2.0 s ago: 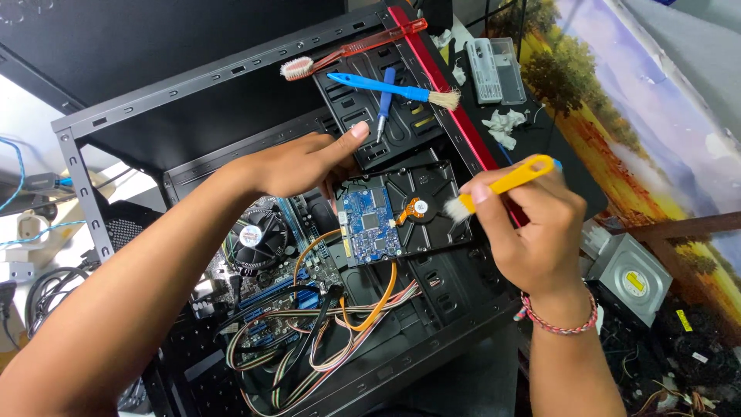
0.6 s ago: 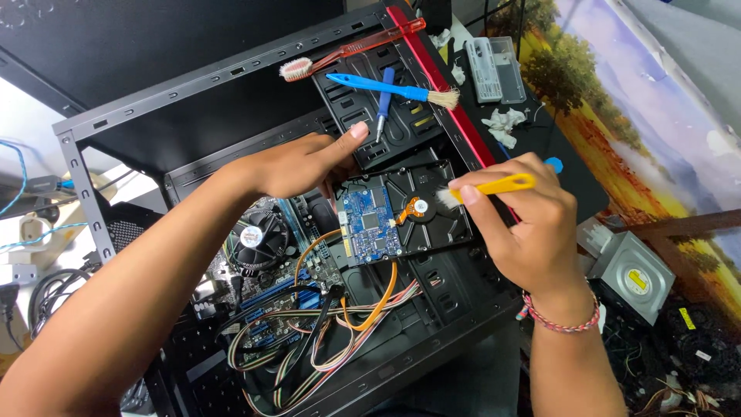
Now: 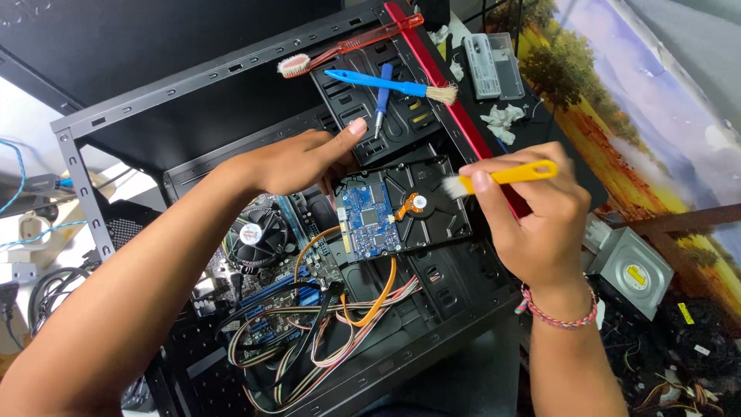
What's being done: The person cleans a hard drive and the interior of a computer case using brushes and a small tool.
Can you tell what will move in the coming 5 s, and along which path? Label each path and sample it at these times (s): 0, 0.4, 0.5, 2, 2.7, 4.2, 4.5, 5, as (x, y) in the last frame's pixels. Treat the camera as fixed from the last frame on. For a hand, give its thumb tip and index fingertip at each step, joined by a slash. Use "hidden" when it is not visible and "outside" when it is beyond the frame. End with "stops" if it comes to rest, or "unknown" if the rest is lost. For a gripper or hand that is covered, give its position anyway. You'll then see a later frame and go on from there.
yellow-handled brush: (498, 178) (471, 199) (455, 215) (488, 201) (445, 220) (345, 154) (316, 149) (309, 157)
hard drive with blue circuit board: (403, 210) (399, 209) (396, 208) (400, 209) (389, 208) (392, 212) (392, 210) (385, 214)
left hand: (357, 123)/(349, 172) (356, 122)/(347, 170) (354, 121)/(348, 171) (354, 118)/(346, 165) (345, 116)/(348, 163) (334, 100)/(341, 183) (314, 89)/(350, 173) (295, 76)/(331, 179)
right hand: (480, 168)/(476, 168) (447, 202)/(442, 202) (436, 218)/(430, 216) (476, 200)/(473, 208) (424, 204)/(423, 198) (335, 177)/(346, 163) (310, 172)/(313, 162) (301, 180)/(301, 171)

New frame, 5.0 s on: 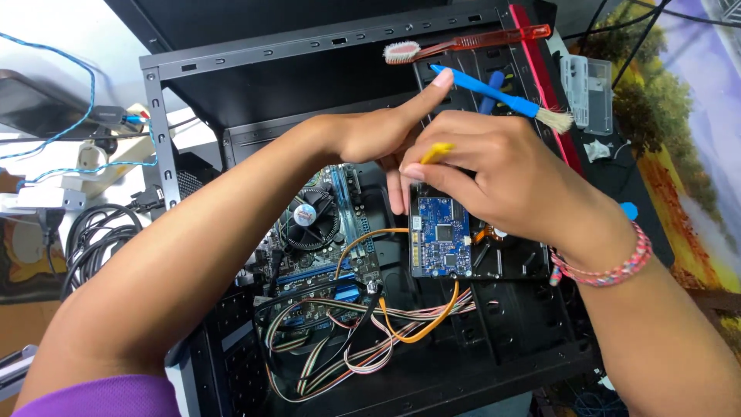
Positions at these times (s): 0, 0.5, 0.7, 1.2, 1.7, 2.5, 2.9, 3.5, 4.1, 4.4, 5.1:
yellow-handled brush: (431, 158) (429, 166) (429, 168) (433, 164) (428, 158) (445, 147) (456, 148) (485, 156) (497, 159) (535, 152) (565, 184)
left hand: (435, 72)/(418, 182) (432, 72)/(419, 188) (431, 74)/(416, 186) (430, 73)/(417, 181) (424, 75)/(411, 178) (423, 68)/(415, 180) (421, 75)/(415, 185) (425, 75)/(414, 193) (431, 78)/(412, 193) (434, 82)/(412, 196) (437, 85)/(420, 200)
right hand: (418, 178)/(416, 169) (413, 184)/(417, 179) (412, 189)/(416, 186) (410, 182)/(412, 187) (410, 174)/(411, 171) (424, 162)/(426, 157) (445, 169)/(459, 166) (466, 171)/(480, 166) (484, 186)/(501, 178) (513, 170)/(517, 162) (543, 197)/(546, 187)

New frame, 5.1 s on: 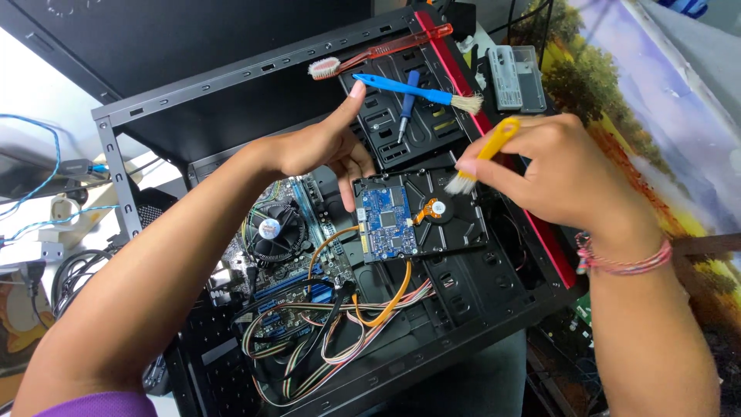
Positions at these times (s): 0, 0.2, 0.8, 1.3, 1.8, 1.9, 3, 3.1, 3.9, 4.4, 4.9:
yellow-handled brush: (484, 154) (477, 159) (450, 216) (429, 263) (404, 274) (401, 238) (371, 169) (375, 174) (365, 173) (252, 124) (252, 164)
hard drive with blue circuit board: (419, 214) (420, 214) (416, 212) (415, 210) (416, 208) (415, 209) (410, 210) (406, 208) (405, 208) (263, 190) (252, 212)
left hand: (352, 86)/(372, 196) (354, 88)/(368, 193) (353, 86)/(371, 194) (353, 84)/(368, 187) (353, 85)/(373, 184) (353, 85)/(369, 174) (341, 82)/(368, 179) (351, 85)/(357, 181) (318, 68)/(321, 146) (258, 288)/(223, 118) (287, 273)/(232, 144)
right hand: (467, 170)/(469, 161) (455, 165)/(461, 155) (423, 229)/(424, 222) (396, 265)/(396, 254) (380, 289)/(377, 280) (372, 259)/(367, 249) (374, 186)/(359, 164) (378, 248)/(366, 170) (404, 258)/(379, 174) (286, 267)/(231, 128) (263, 273)/(243, 160)

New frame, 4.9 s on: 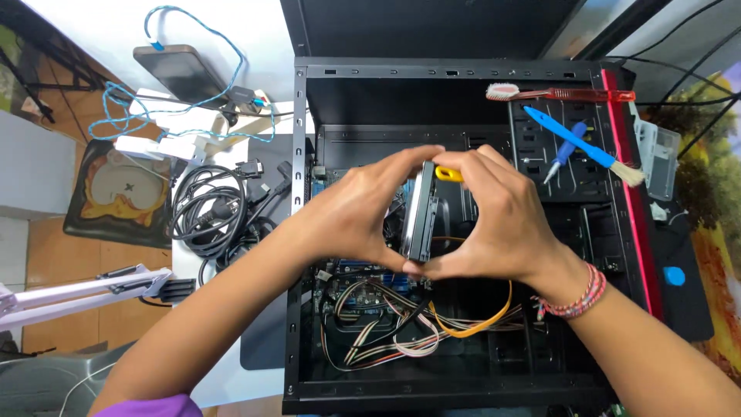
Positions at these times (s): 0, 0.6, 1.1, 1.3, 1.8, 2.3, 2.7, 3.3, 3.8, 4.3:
yellow-handled brush: (448, 174) (500, 193) (508, 181) (506, 176) (473, 229) (485, 232) (471, 222) (482, 213) (480, 217) (487, 217)
hard drive with blue circuit board: (421, 213) (409, 222) (409, 228) (406, 231) stops
left hand: (419, 277)/(435, 148) (402, 266)/(431, 172) (397, 274)/(423, 171) (396, 278)/(420, 177) (387, 279)/(413, 181) stops
right hand: (407, 269)/(440, 167) (490, 179)/(473, 190) (485, 183)/(480, 175) (482, 185)/(478, 173) (460, 238)/(446, 235) (469, 231)/(459, 228) (461, 232)/(448, 230) (468, 223)/(464, 215) (463, 227)/(458, 222) (467, 221)/(464, 214)

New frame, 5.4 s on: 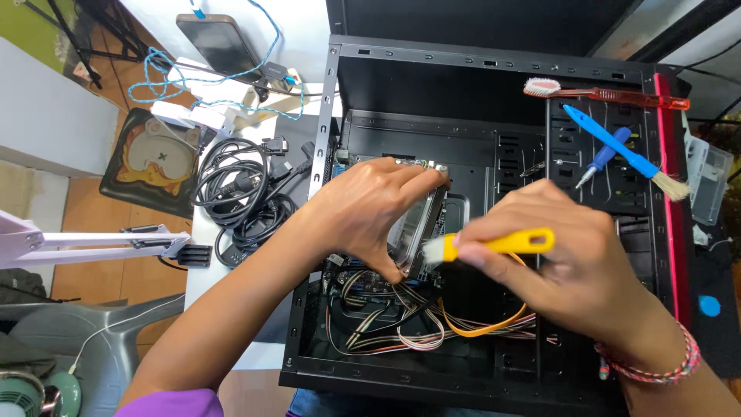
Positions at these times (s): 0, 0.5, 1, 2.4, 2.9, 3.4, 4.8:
yellow-handled brush: (489, 246) (499, 239) (481, 262) (503, 247) (504, 233) (528, 221) (491, 253)
right hand: (467, 259)/(466, 250) (479, 244)/(469, 233) (463, 282)/(455, 274) (481, 246)/(477, 240) (475, 259)/(470, 247) (500, 215)/(501, 206) (468, 251)/(465, 251)

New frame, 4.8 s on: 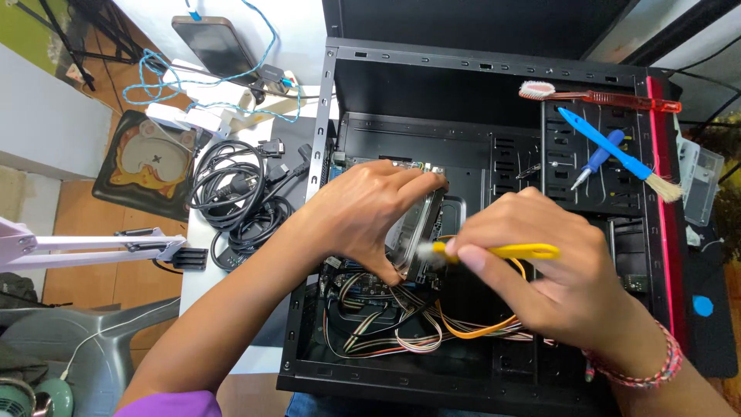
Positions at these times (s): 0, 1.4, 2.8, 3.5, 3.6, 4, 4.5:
yellow-handled brush: (486, 251) (533, 179) (534, 184) (494, 226) (500, 231) (480, 254) (517, 188)
left hand: (393, 277)/(437, 178) (394, 278)/(436, 182) (396, 281)/(459, 146) stops
right hand: (463, 249)/(461, 249) (512, 170)/(503, 176) (514, 173)/(507, 173) (470, 237)/(465, 230) (484, 224)/(476, 222) (470, 246)/(462, 244) (495, 190)/(483, 186)

